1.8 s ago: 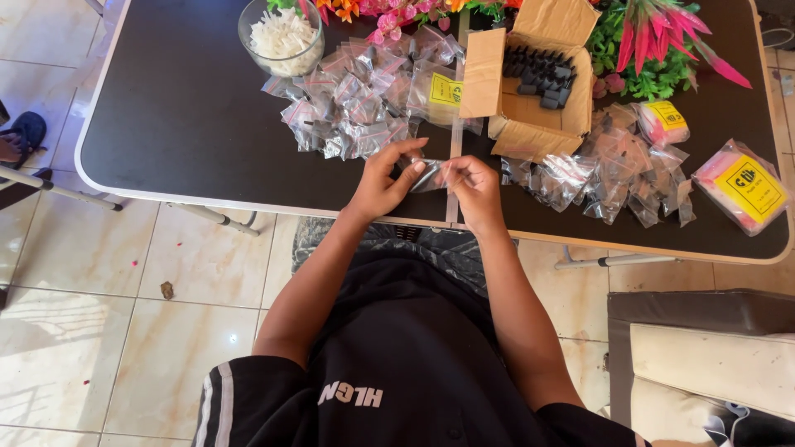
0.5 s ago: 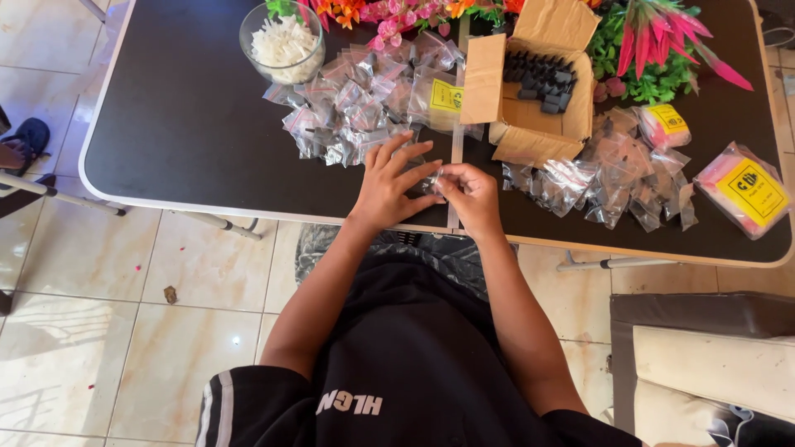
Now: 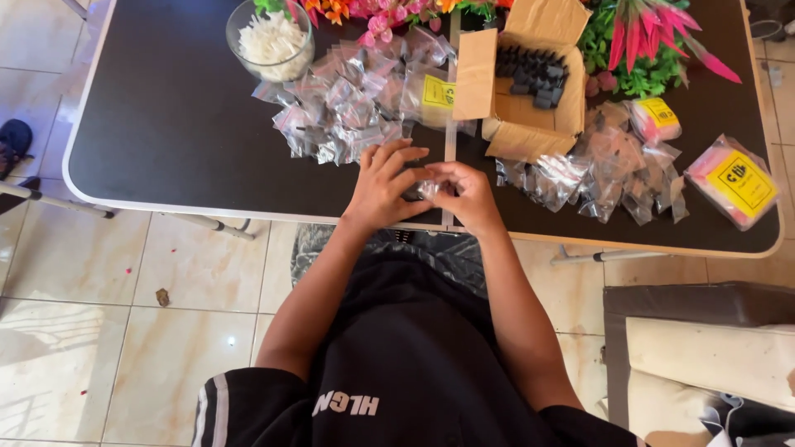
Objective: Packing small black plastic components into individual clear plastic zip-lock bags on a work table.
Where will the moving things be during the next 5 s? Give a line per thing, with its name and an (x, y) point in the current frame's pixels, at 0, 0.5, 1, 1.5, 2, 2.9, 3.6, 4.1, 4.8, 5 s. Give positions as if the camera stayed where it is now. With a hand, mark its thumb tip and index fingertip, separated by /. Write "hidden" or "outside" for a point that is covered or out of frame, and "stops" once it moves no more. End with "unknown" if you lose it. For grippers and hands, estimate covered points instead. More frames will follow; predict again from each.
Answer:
small black plastic component: hidden hidden hidden hidden hidden (467, 145) (429, 188) (419, 194) stops
right hand: (424, 192)/(427, 165) (428, 194)/(431, 170) (447, 173)/(450, 163) (530, 71)/(536, 58) (531, 73)/(528, 62) (479, 146)/(483, 145) (440, 189)/(441, 184) (442, 191)/(437, 184) (440, 192)/(439, 187) (452, 183)/(453, 185)

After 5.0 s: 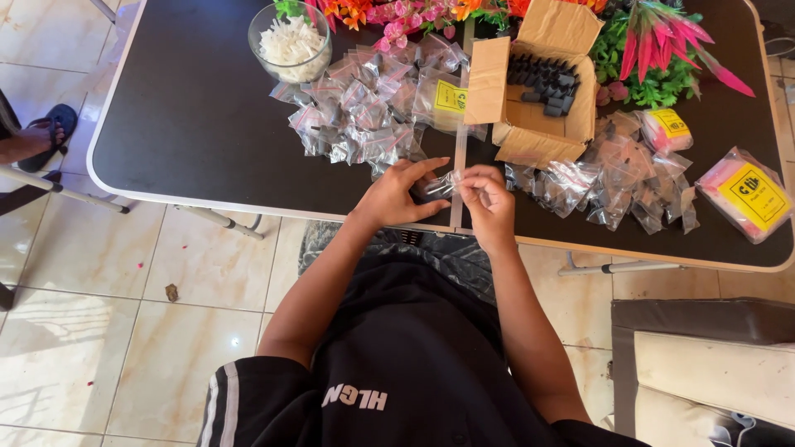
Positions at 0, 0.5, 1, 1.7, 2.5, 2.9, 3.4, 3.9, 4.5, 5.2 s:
small clear zip-lock bag: (439, 186) (438, 181) (435, 180) (437, 188) (440, 190) (442, 188) (443, 187) (439, 194) (438, 187) (420, 156)
left hand: (444, 208)/(445, 161) (438, 203)/(448, 162) (436, 198)/(444, 156) (442, 191)/(445, 181) (441, 186)/(442, 183) (436, 183)/(442, 182) (433, 180)/(438, 184) (441, 190)/(441, 190) (433, 179)/(430, 188) (409, 149)/(408, 158)
right hand: (460, 183)/(460, 185) (457, 185)/(467, 168) (447, 191)/(458, 170) (447, 190)/(453, 176) (451, 183)/(450, 181) (453, 184)/(451, 181) (457, 185)/(454, 179) (444, 190)/(443, 188) (451, 188)/(449, 187) (457, 188)/(456, 192)

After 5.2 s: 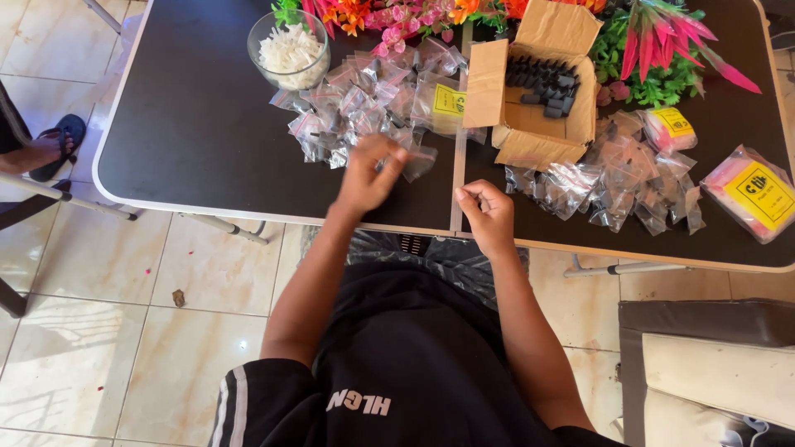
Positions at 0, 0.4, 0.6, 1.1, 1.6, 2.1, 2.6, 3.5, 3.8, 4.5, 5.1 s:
small clear zip-lock bag: hidden hidden hidden hidden hidden (461, 156) (447, 180) (441, 188) (439, 174) (440, 182) (436, 176)
left hand: (407, 153)/(405, 162) (350, 103)/(347, 117) (344, 100)/(339, 100) (373, 130)/(370, 114) (389, 153)/(385, 134) (427, 181)/(427, 161) (446, 197)/(446, 177) (444, 197)/(437, 180) (450, 204)/(439, 185) (440, 202)/(438, 204) (437, 198)/(433, 197)
right hand: (456, 190)/(455, 194) (455, 190)/(455, 193) (452, 190)/(452, 186) (450, 148)/(447, 132) (447, 139)/(446, 144) (468, 167)/(468, 169) (456, 176)/(451, 160) (441, 190)/(457, 153) (443, 188)/(455, 159) (440, 192)/(451, 165) (443, 195)/(451, 162)

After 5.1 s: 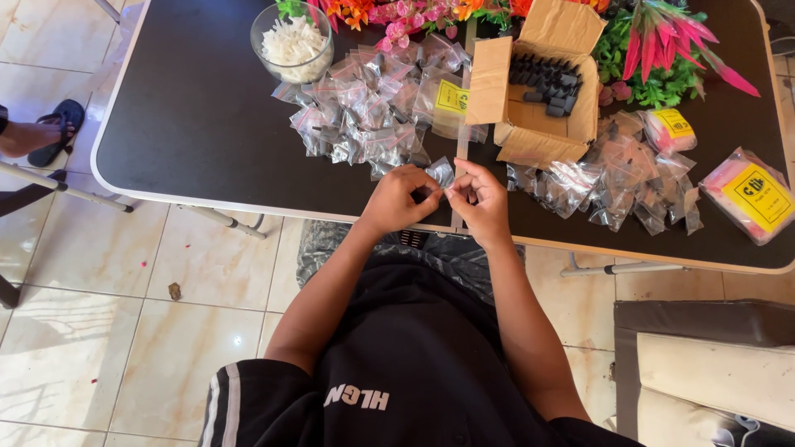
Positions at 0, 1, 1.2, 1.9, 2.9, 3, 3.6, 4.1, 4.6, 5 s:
small clear zip-lock bag: (441, 174) (441, 178) (443, 181) (440, 186) (452, 188) (452, 190) (446, 196) (438, 193) stops
left hand: (442, 195)/(437, 195) (445, 198)/(438, 197) (446, 195)/(443, 193) (427, 177)/(424, 141) (454, 204)/(440, 146) (459, 223)/(457, 162) (450, 212)/(451, 181) (449, 204)/(447, 175) (447, 205)/(447, 173) (455, 209)/(444, 171)
right hand: (447, 193)/(456, 159) (455, 192)/(458, 159) (457, 186)/(457, 162) (454, 183)/(456, 164) (452, 185)/(460, 174) (451, 187)/(455, 180) (449, 191)/(453, 183) (444, 191)/(445, 194) stops

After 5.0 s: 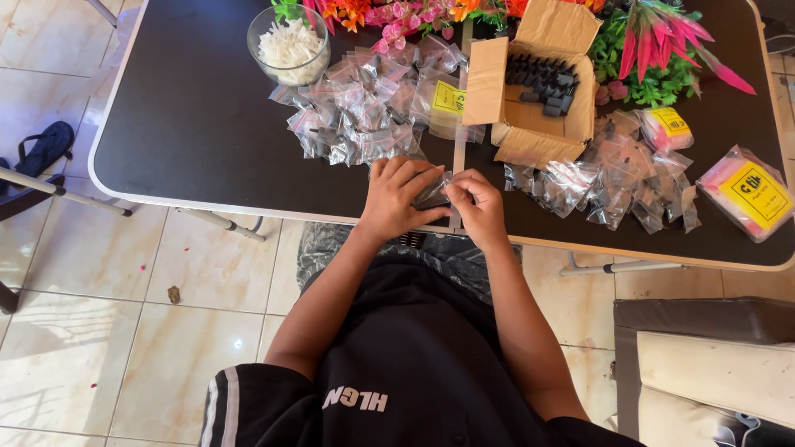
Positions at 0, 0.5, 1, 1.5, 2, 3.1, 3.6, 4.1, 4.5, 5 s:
small black plastic component: (530, 96) (530, 96) (530, 96) (530, 96) (532, 97) (459, 186) (437, 194) (424, 200) (423, 191) hidden
left hand: (453, 209)/(442, 171) (451, 201)/(442, 174) (449, 200)/(440, 176) (449, 201)/(440, 175) (448, 199)/(438, 176) (447, 205)/(442, 174) (446, 206)/(441, 178) (443, 204)/(440, 176) (442, 201)/(441, 173) (438, 191)/(441, 183)
right hand: (447, 185)/(443, 194) (451, 185)/(439, 194) (465, 187)/(440, 188) (516, 140)/(517, 143) (541, 102)/(530, 92) (459, 191)/(472, 180) (445, 193)/(450, 185) (436, 205)/(440, 187) (448, 199)/(456, 180) (443, 202)/(450, 180)

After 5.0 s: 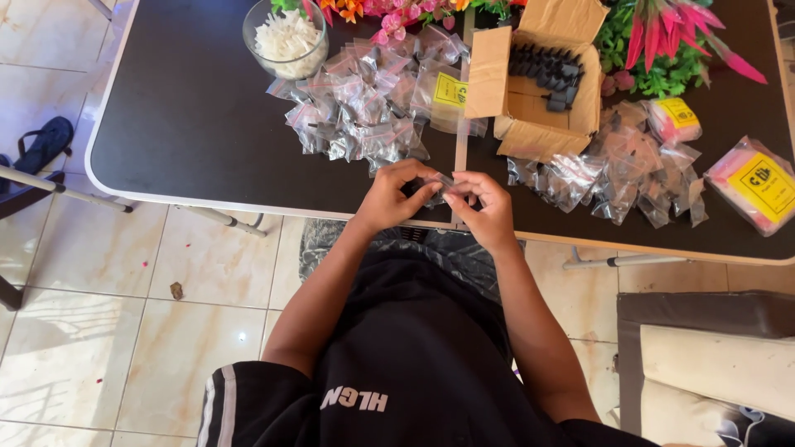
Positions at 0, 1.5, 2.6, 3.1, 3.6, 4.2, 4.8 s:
small clear zip-lock bag: (437, 186) (437, 190) (438, 195) (438, 194) (441, 192) (440, 191) (307, 110)
left hand: (439, 186)/(442, 177) (437, 184)/(439, 181) (442, 190)/(444, 188) (439, 184)/(441, 184) (436, 183)/(438, 186) (437, 184)/(439, 186) (293, 92)/(302, 98)
right hand: (444, 197)/(452, 174) (442, 195)/(445, 184) (445, 192)/(445, 191) (447, 189)/(447, 189) (452, 189)/(453, 190) (453, 191)/(452, 190) (459, 186)/(457, 185)

